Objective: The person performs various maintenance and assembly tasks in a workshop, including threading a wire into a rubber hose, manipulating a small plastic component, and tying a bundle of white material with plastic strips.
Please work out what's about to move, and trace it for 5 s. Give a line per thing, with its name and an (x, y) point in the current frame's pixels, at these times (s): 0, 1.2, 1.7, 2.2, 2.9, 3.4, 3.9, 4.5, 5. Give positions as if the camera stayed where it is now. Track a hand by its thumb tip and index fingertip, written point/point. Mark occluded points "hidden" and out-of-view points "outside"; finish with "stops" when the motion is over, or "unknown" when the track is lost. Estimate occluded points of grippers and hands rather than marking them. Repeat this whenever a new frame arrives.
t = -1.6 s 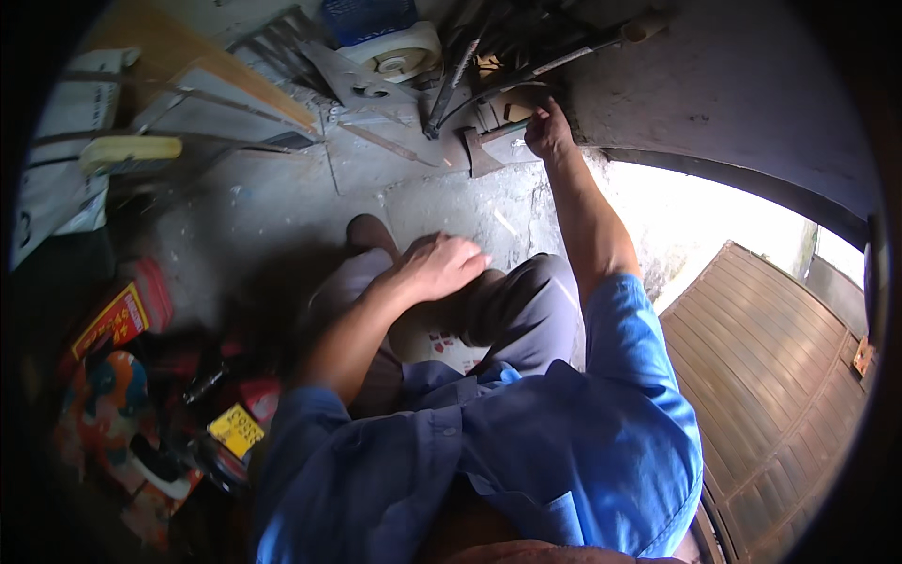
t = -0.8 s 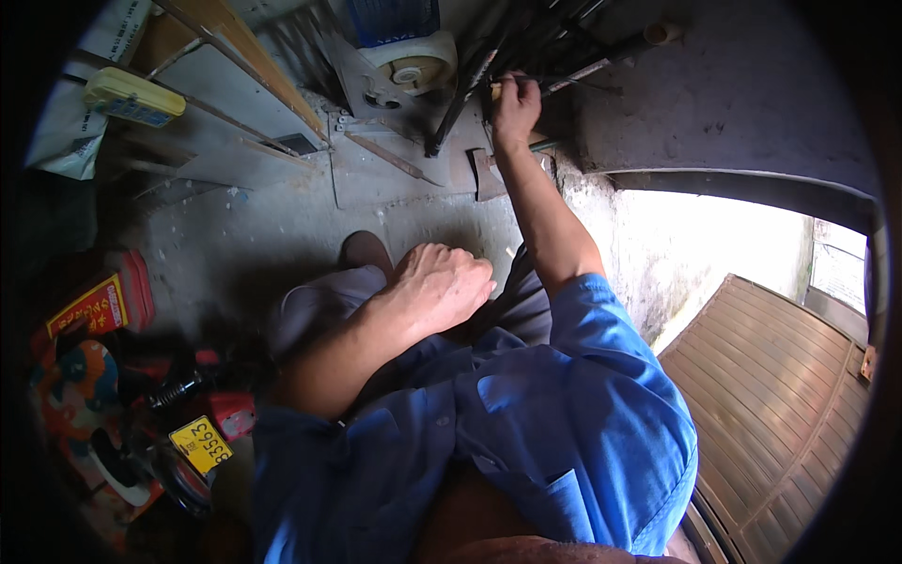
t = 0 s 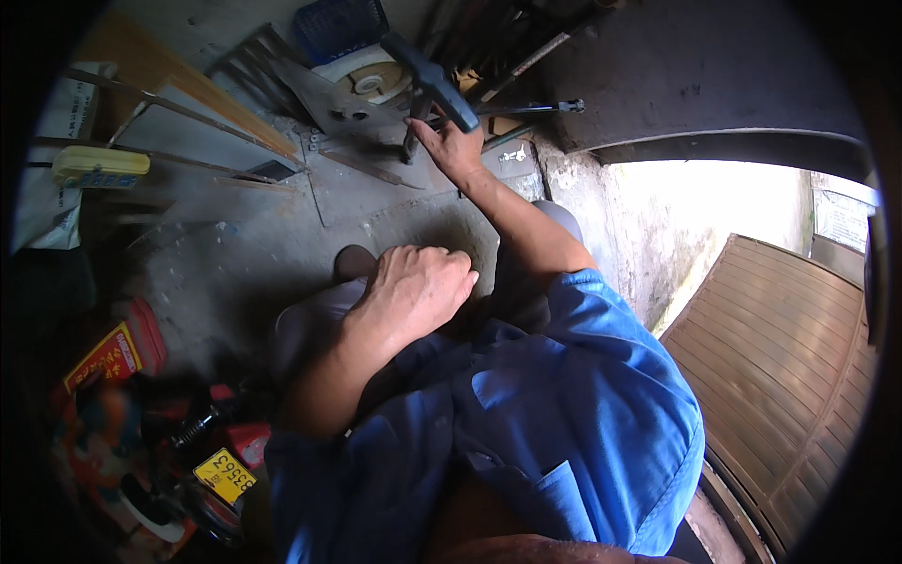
black floor pump with hose: (426, 106) (558, 99) (564, 86) (574, 87) (535, 65) (522, 74) stops
hatchet with green handle: (500, 138) (500, 138) (500, 138) (500, 138) (500, 138) (500, 138) (468, 158) (467, 167) (411, 232)
left hand: (473, 275)/(449, 278) (470, 293)/(445, 295) (471, 290)/(446, 292) (475, 291)/(450, 292) (480, 295)/(457, 296) (461, 303)/(439, 305) (439, 331)/(425, 332) (442, 333)/(435, 331) (451, 336)/(445, 331)
right hand: (410, 126)/(432, 111) (556, 62)/(564, 60) (550, 64)/(572, 61) (575, 64)/(572, 61) (581, 24)/(588, 26) (475, 186)/(479, 194) (519, 131)/(524, 128) (520, 170)/(526, 159) (452, 225)/(458, 218)

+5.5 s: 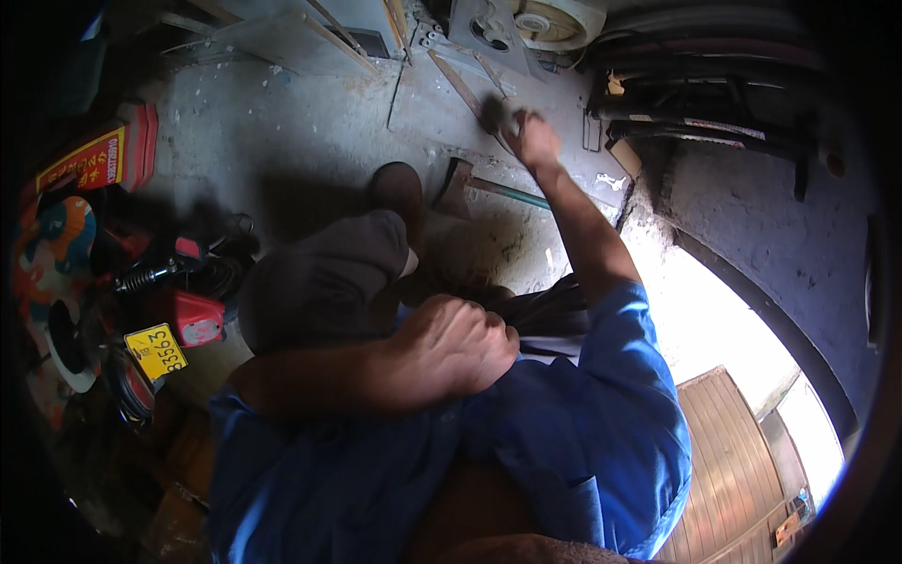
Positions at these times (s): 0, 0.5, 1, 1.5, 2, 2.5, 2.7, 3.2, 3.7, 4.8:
gray metal sheet with holes: (490, 34) (494, 29) (546, 99) (683, 203) (684, 187) (680, 169) (670, 172) (673, 178) (567, 175) (577, 194)
left hand: (489, 349)/(484, 339) (477, 354)/(483, 330) (494, 339)/(478, 331) (513, 337)/(493, 329) (519, 346)/(499, 335) (503, 339)/(485, 341) (507, 346)/(488, 338) (508, 341)/(490, 333) (522, 255)/(538, 207) (565, 151)/(543, 117)
right hand: (502, 129)/(516, 118) (503, 51)/(511, 51) (547, 132)/(556, 131) (649, 215)/(645, 226) (675, 187)/(673, 194) (679, 149)/(679, 162) (678, 158)/(675, 172) (673, 179)/(669, 185) (548, 200)/(552, 204) (512, 193)/(527, 184)

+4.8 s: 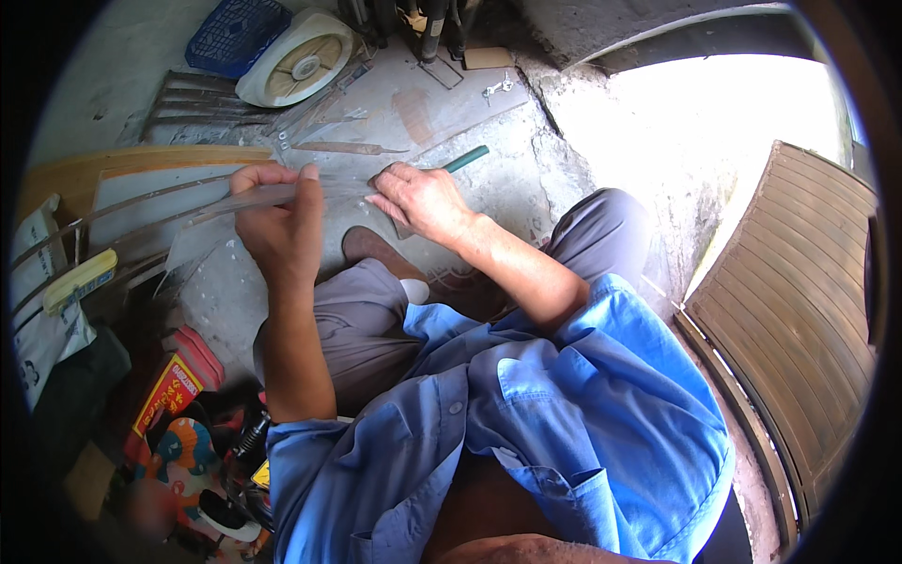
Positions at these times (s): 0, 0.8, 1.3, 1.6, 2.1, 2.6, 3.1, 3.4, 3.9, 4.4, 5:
black floor pump with hose: (462, 20) (462, 20) (462, 20) (462, 20) (462, 20) (462, 20) (462, 20) (462, 20) (462, 20) (462, 20) outside
gray metal sheet with holes: (321, 197) (316, 240) (326, 234) (332, 221) (335, 201) (532, 61) (523, 52) (515, 49) (525, 47) hidden hidden
left hand: (314, 170)/(280, 173) (308, 258)/(274, 251) (325, 239)/(292, 231) (332, 219)/(295, 212) (351, 188)/(316, 187) (422, 208)/(388, 147) (410, 232)/(398, 189) (414, 234)/(400, 195) (417, 242)/(405, 203) (420, 251)/(405, 212) (414, 253)/(400, 217)
right hand: (373, 204)/(379, 185) (479, 57)/(483, 54) (497, 61)/(495, 54) (484, 131)/(460, 112) (412, 232)/(409, 191) (540, 93)/(553, 93) (519, 19)/(533, 30) (510, 15)/(523, 27) (516, 31)/(525, 23) (474, 37)/(502, 10) outside

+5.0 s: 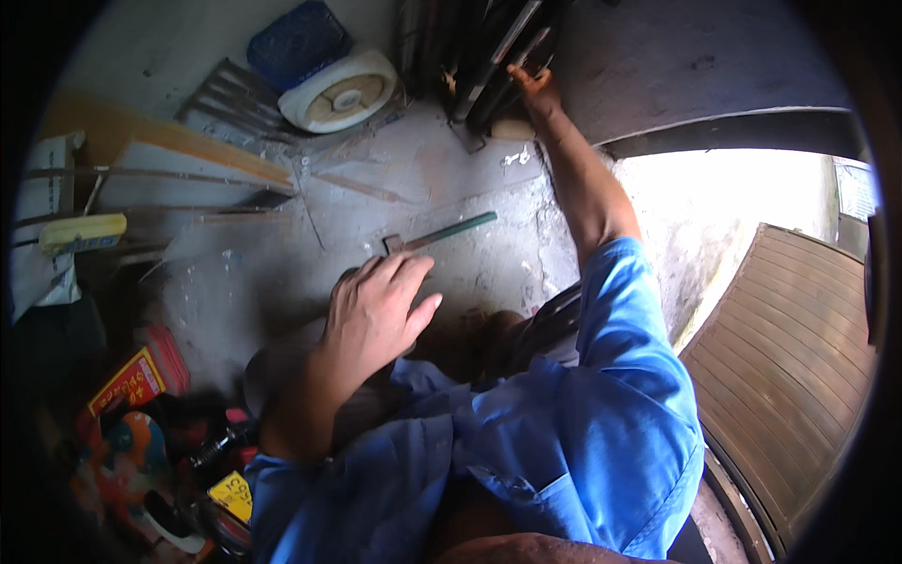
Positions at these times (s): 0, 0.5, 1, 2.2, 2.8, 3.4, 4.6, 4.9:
black floor pump with hose: (524, 59) (595, 96) (460, 180) (166, 374) (153, 362) (117, 409) hidden hidden
U-shaped metal wire bracket: hidden hidden hidden hidden (433, 178) (299, 238) (192, 312) (197, 336)
left hand: (433, 300)/(426, 264) (443, 314)/(439, 278) (427, 256)/(400, 195) (144, 358)/(156, 347) (145, 327)/(160, 326) (102, 344)/(132, 328) (220, 365)/(160, 336) (204, 382)/(149, 343)
right hand: (510, 68)/(522, 69) (566, 105)/(582, 96) (464, 179)/(470, 152) (424, 193)/(429, 173) (435, 178)/(442, 166) (303, 296)/(295, 228) (242, 367)/(217, 291) (239, 386)/(260, 309)

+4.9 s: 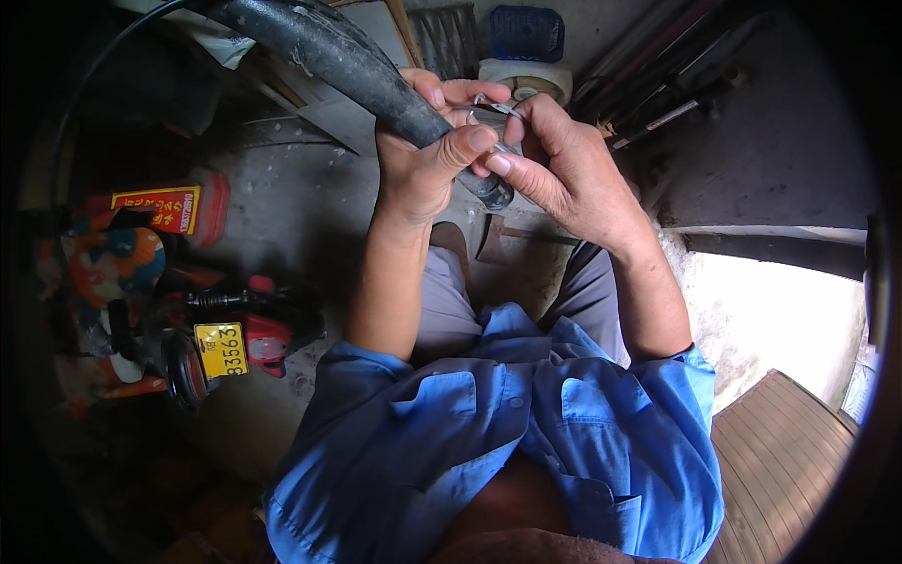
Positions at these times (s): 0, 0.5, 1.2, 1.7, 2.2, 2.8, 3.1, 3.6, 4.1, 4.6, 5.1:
black floor pump with hose: (352, 63) (371, 61) (397, 61) (427, 110) (443, 119) (457, 151) (434, 140) (420, 124) (399, 129) (418, 143) (438, 140)
U-shaped metal wire bracket: (495, 116) (501, 121) (504, 121) (550, 191) (567, 177) (571, 162) (514, 167) (495, 158) (510, 186) (523, 205) (517, 202)
left hand: (487, 138)/(436, 91) (496, 133)/(451, 90) (501, 131)/(464, 98) (425, 93)/(443, 97) (392, 77)/(435, 96) (356, 66)/(404, 86) (366, 79)/(406, 101) (369, 104)/(407, 83) (334, 112)/(389, 65) (364, 135)/(419, 68) (408, 128)/(437, 71)
right hand: (491, 167)/(524, 144) (493, 167)/(528, 161) (495, 157)/(527, 161) (543, 223)/(558, 215) (560, 199)/(551, 197) (562, 180)/(553, 166) (481, 193)/(483, 170) (484, 174)/(486, 188) (503, 218)/(502, 184) (528, 220)/(532, 211) (510, 220)/(534, 217)

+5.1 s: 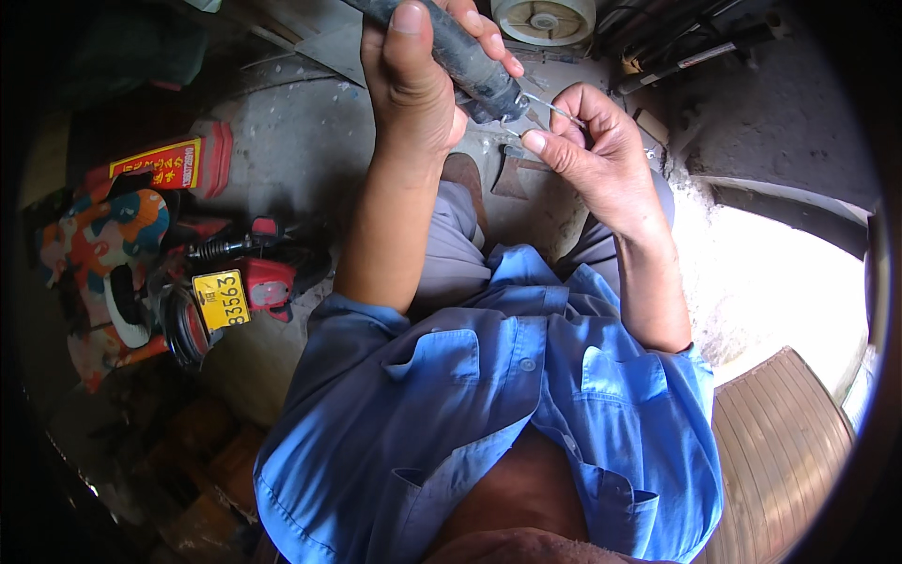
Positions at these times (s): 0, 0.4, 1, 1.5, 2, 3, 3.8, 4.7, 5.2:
black floor pump with hose: (430, 31) (424, 30) (421, 14) (441, 6) outside outside (329, 19) outside (342, 6)
U-shaped metal wire bracket: (536, 116) (556, 127) (596, 116) (562, 121) (556, 116) (561, 126) (542, 124) (571, 127) (551, 127)
left hand: (380, 6)/outside (353, 17)/outside (376, 8)/outside outside outside (394, 31)/outside (430, 54)/outside (403, 33)/outside (400, 29)/outside
right hand: (528, 137)/(557, 136) (545, 110)/(577, 121) (622, 107)/(616, 123) (576, 112)/(594, 115) (570, 110)/(590, 119) (580, 111)/(587, 125) (569, 95)/(564, 117) (596, 103)/(589, 125) (574, 105)/(570, 122)

